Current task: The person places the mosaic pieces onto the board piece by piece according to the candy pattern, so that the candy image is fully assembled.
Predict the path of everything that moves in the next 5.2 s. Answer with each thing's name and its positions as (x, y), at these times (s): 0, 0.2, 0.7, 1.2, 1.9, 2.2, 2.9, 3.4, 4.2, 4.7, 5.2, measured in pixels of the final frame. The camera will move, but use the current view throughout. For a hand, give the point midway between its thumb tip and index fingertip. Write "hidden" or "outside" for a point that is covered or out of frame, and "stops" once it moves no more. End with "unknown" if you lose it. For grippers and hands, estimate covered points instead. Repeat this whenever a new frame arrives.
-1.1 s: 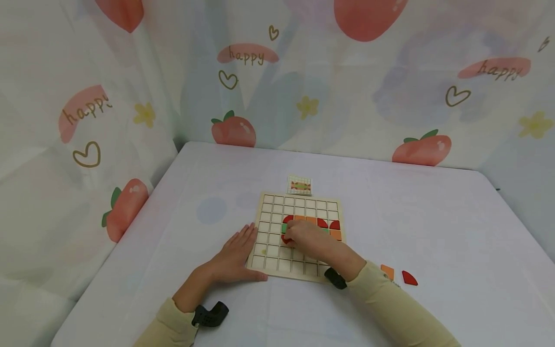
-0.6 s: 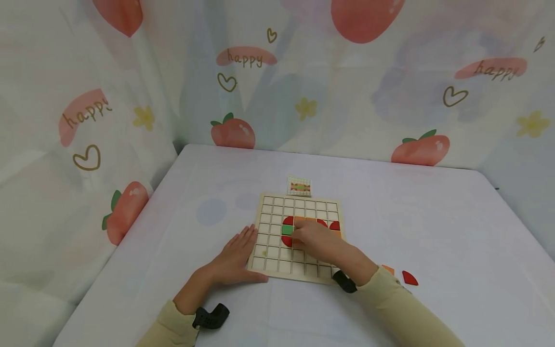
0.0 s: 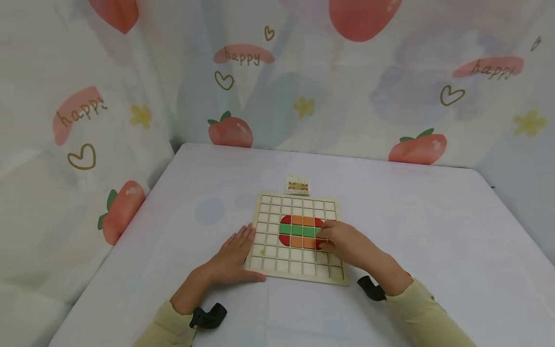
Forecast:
orange square mosaic tile: (384, 272) (384, 272) (384, 272) (384, 272) (384, 272) (384, 272) (385, 272) (370, 259) (337, 243) (325, 238) (313, 233)
right hand: (327, 246) (334, 246) (350, 244) (363, 250) (377, 261) (382, 267) (387, 276) (373, 262) (342, 246) unknown

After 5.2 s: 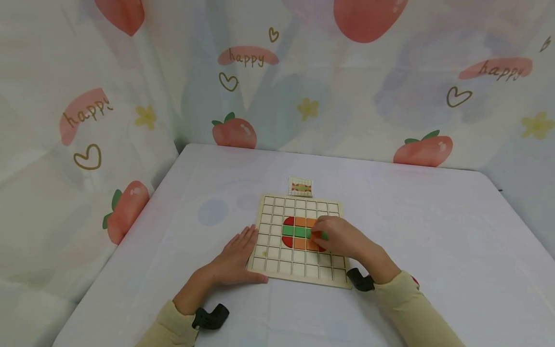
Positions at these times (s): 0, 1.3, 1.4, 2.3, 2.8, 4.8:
orange square mosaic tile: (316, 235) (297, 232) (294, 232) (283, 230) (277, 228) (276, 230)
right hand: (322, 240) (304, 237) (302, 237) unknown

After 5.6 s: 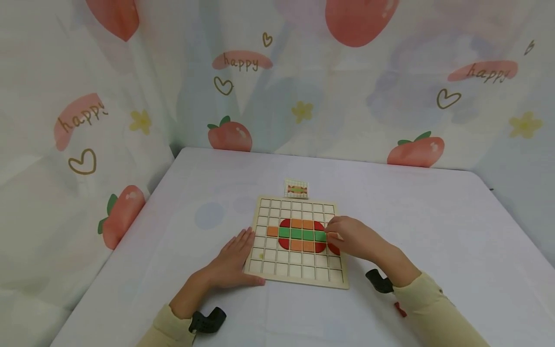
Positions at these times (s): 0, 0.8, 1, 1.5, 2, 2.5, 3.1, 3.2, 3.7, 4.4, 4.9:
red quarter-circle mosaic tile: (405, 280) (405, 280) (405, 280) (405, 280) (405, 279) (405, 278) (406, 279) (406, 279) (402, 276) (383, 260) (361, 246)
right hand: (336, 240) (358, 248) (364, 253) (379, 261) (394, 271) (404, 280) (408, 283) (408, 282) (404, 280) (384, 264) (365, 249)

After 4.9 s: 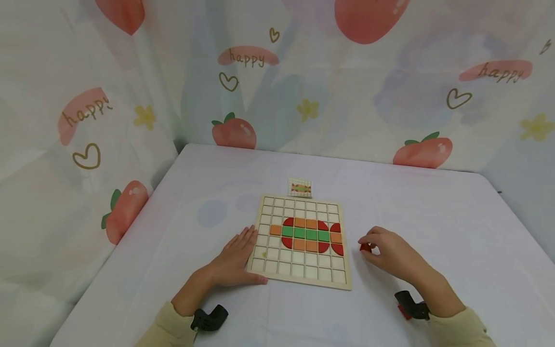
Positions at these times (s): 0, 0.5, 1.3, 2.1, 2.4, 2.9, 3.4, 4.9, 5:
red quarter-circle mosaic tile: (366, 248) (342, 238) (318, 225) (293, 219) (285, 216) (280, 216) (278, 216) (277, 221) (277, 221)
right hand: (369, 250) (345, 241) (321, 228) (296, 224) (287, 222) (283, 221) (284, 224) (294, 217) (297, 217)

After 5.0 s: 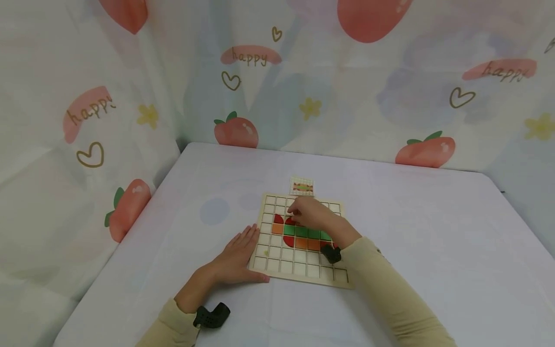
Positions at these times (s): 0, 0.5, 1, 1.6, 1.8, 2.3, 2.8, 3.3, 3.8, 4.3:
right hand: (299, 216) (322, 219) (337, 227) (358, 240) (363, 243) (373, 257) (383, 276) (393, 293) (404, 311) (410, 318)

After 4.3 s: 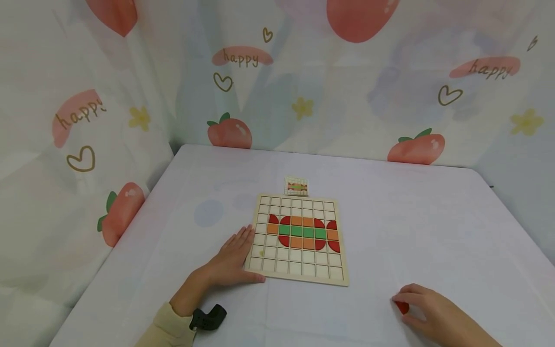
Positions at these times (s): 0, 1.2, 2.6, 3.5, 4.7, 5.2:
red quarter-circle mosaic tile: (402, 307) (402, 307) (352, 269) (307, 245) (285, 242) (277, 241)
right hand: (404, 312) (406, 311) (356, 271) (312, 248) (290, 245) (282, 244)

